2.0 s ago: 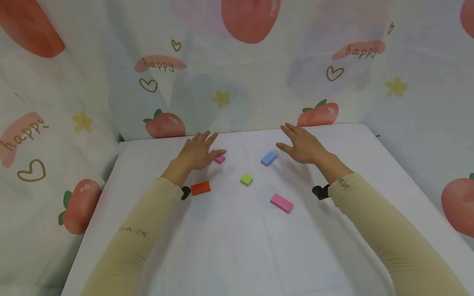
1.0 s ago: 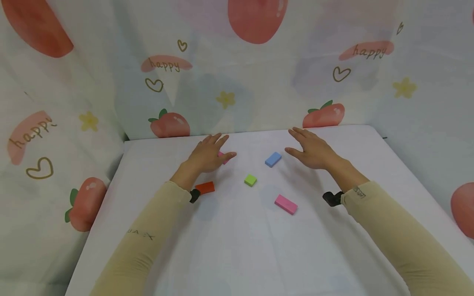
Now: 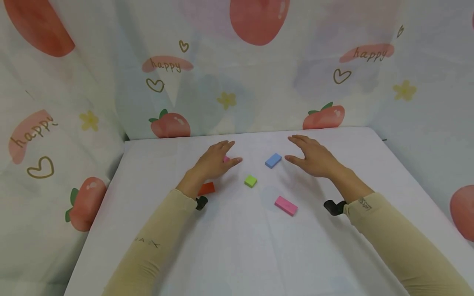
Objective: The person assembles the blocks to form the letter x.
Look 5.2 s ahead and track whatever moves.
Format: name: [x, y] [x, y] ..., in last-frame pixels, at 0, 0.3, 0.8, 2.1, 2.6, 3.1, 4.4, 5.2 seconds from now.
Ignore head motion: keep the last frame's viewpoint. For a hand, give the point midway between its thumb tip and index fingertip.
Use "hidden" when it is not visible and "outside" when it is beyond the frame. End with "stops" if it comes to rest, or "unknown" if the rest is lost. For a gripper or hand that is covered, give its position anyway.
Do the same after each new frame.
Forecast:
left hand: [246, 151] [248, 152] [251, 156] [256, 166] [257, 169] [258, 172] [259, 178] [259, 179]
right hand: [296, 149] [296, 152] [296, 157] [292, 170] [292, 175] [292, 182] [291, 200] [290, 203]

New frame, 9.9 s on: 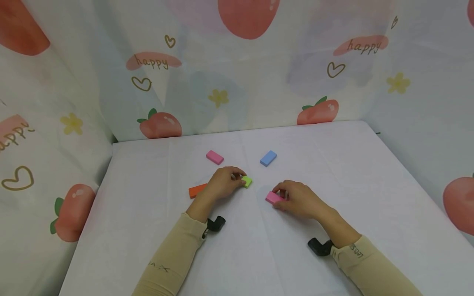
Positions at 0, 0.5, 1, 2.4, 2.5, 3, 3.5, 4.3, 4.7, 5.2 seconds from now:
pink rectangular block: [276, 200] [275, 199] [274, 198] [271, 197] [271, 197] [270, 197] stops

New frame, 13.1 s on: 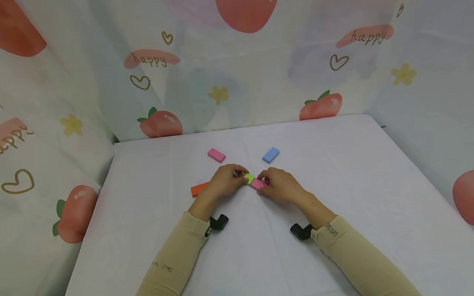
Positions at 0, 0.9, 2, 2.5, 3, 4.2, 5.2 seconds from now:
right hand: [267, 186] [266, 185] [266, 186] [267, 182] [270, 172] [274, 157] [279, 149]

